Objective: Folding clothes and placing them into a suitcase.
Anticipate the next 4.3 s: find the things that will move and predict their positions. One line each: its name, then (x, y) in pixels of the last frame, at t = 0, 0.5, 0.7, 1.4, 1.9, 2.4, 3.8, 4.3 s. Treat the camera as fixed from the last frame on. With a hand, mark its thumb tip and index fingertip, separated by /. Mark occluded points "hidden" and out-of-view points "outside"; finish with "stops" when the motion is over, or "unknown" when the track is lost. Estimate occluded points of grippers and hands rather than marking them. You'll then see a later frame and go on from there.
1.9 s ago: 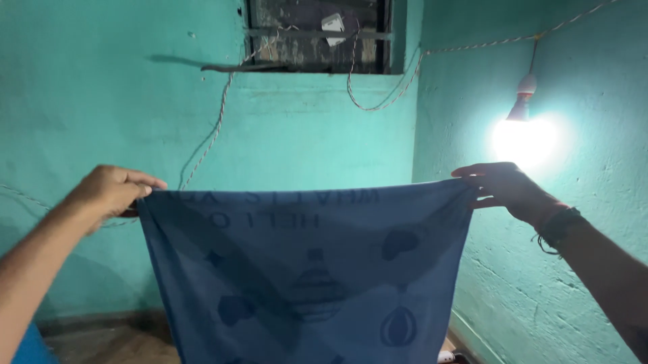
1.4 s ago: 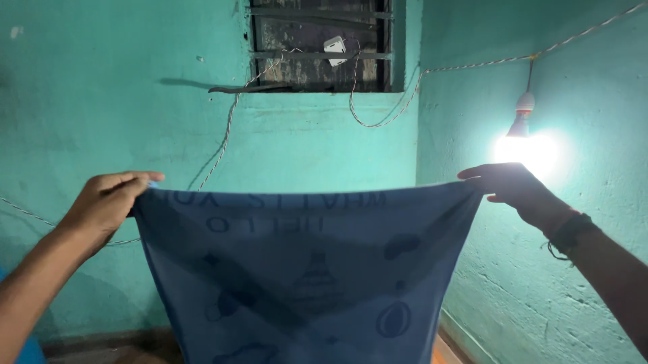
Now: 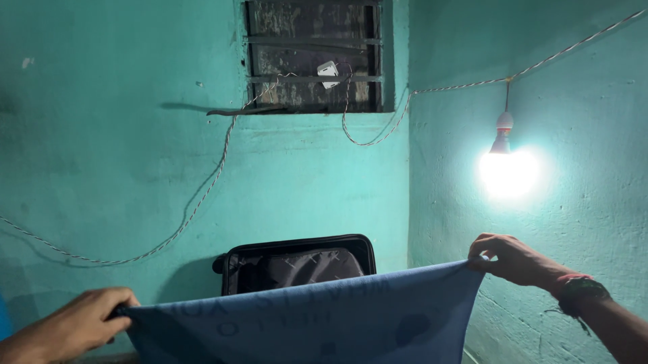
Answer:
light blue printed cloth: (319, 329) (283, 324) (299, 336) outside outside outside outside outside
left hand: (132, 324)/(125, 323) (100, 282)/(100, 290) (53, 312)/(58, 312) (327, 326)/(320, 328) (333, 346)/(331, 348) (335, 350)/(333, 349) outside outside
right hand: (470, 264)/(467, 260) (497, 243)/(478, 239) (532, 277)/(514, 277) (353, 330)/(350, 323) (343, 338)/(353, 326) (345, 352)/(346, 342) outside outside

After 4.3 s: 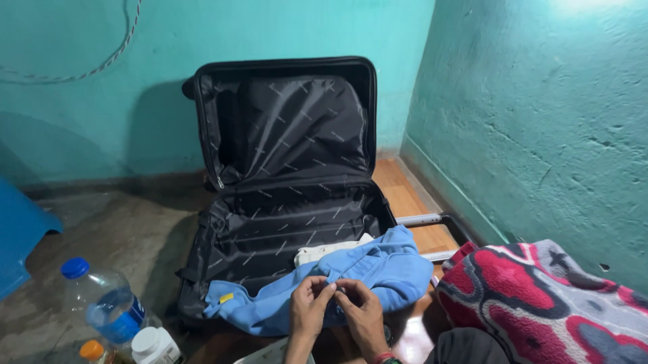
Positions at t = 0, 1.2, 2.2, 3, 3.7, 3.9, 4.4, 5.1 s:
left hand: (334, 285)/(329, 281) (329, 295)/(322, 291) (329, 298)/(321, 295) (324, 298)/(322, 290) (319, 299)/(318, 293) (318, 299)/(317, 289) (321, 292)/(320, 285) (322, 294)/(319, 283)
right hand: (338, 294)/(337, 285) (343, 306)/(347, 293) (338, 314)/(337, 294) (338, 318)/(334, 295) (335, 295)/(330, 277) (335, 304)/(336, 282) (332, 300)/(336, 282) (335, 293)/(334, 288)

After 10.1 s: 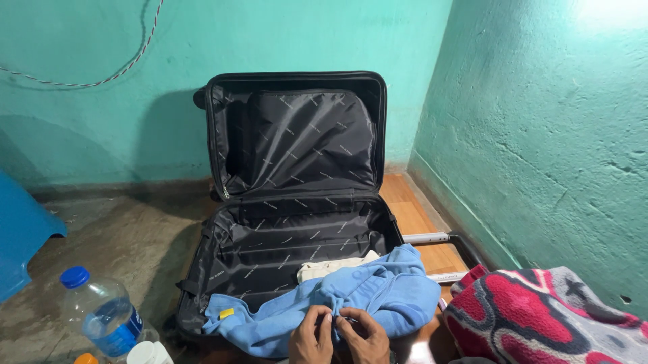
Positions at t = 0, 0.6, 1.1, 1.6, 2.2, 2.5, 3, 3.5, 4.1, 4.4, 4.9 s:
left hand: (329, 314)/(327, 312) (328, 314)/(328, 310) (331, 319)/(331, 314) (332, 322)/(331, 316) (332, 322)/(331, 318) (331, 321)/(332, 315) (338, 321)/(330, 314) (333, 320)/(329, 318) (335, 327)/(328, 325) (334, 329)/(326, 328) (336, 308)/(325, 308)
right hand: (341, 322)/(341, 313) (344, 319)/(342, 314) (343, 320)/(341, 314) (343, 321)/(342, 313) (341, 323)/(342, 315) (344, 322)/(341, 314) (347, 322)/(340, 315) (348, 327)/(339, 317) (347, 320)/(341, 313) (347, 325)/(340, 318) (363, 303)/(366, 293)

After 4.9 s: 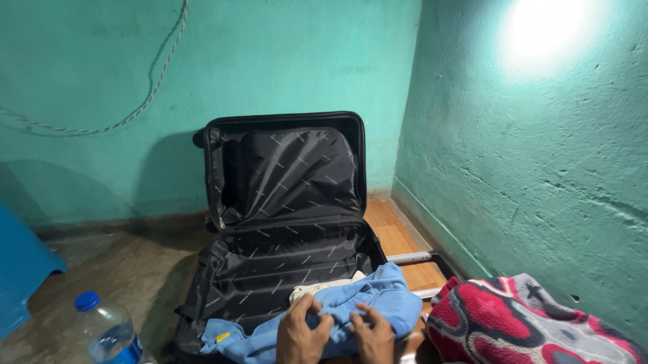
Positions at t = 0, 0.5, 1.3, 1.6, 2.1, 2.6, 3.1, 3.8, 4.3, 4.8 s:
light blue printed cloth: (329, 315) (335, 318) (325, 295) (309, 250) (302, 166) (323, 187) (309, 169) (315, 307) stops
left hand: (324, 316)/(315, 316) (320, 292)/(315, 289) (247, 242)/(238, 239) (215, 145)/(207, 139) (198, 48)/(178, 36) (220, 46)/(202, 50) (207, 13)/(191, 9) (230, 347)/(228, 332) unknown
right hand: (352, 316)/(355, 308) (362, 309)/(356, 289) (403, 226)/(395, 227) (404, 144)/(397, 148) (421, 50)/(415, 45) (435, 45)/(425, 39) (405, 42)/(408, 36) (420, 314)/(414, 309) unknown

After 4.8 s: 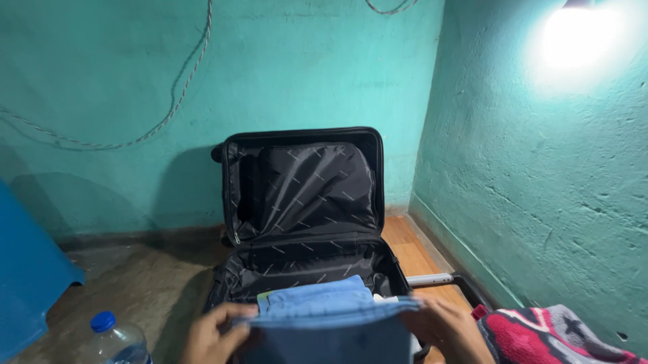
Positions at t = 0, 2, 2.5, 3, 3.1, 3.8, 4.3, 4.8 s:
light blue printed cloth: (326, 329) hidden hidden outside outside (329, 352) (324, 352) (329, 344)

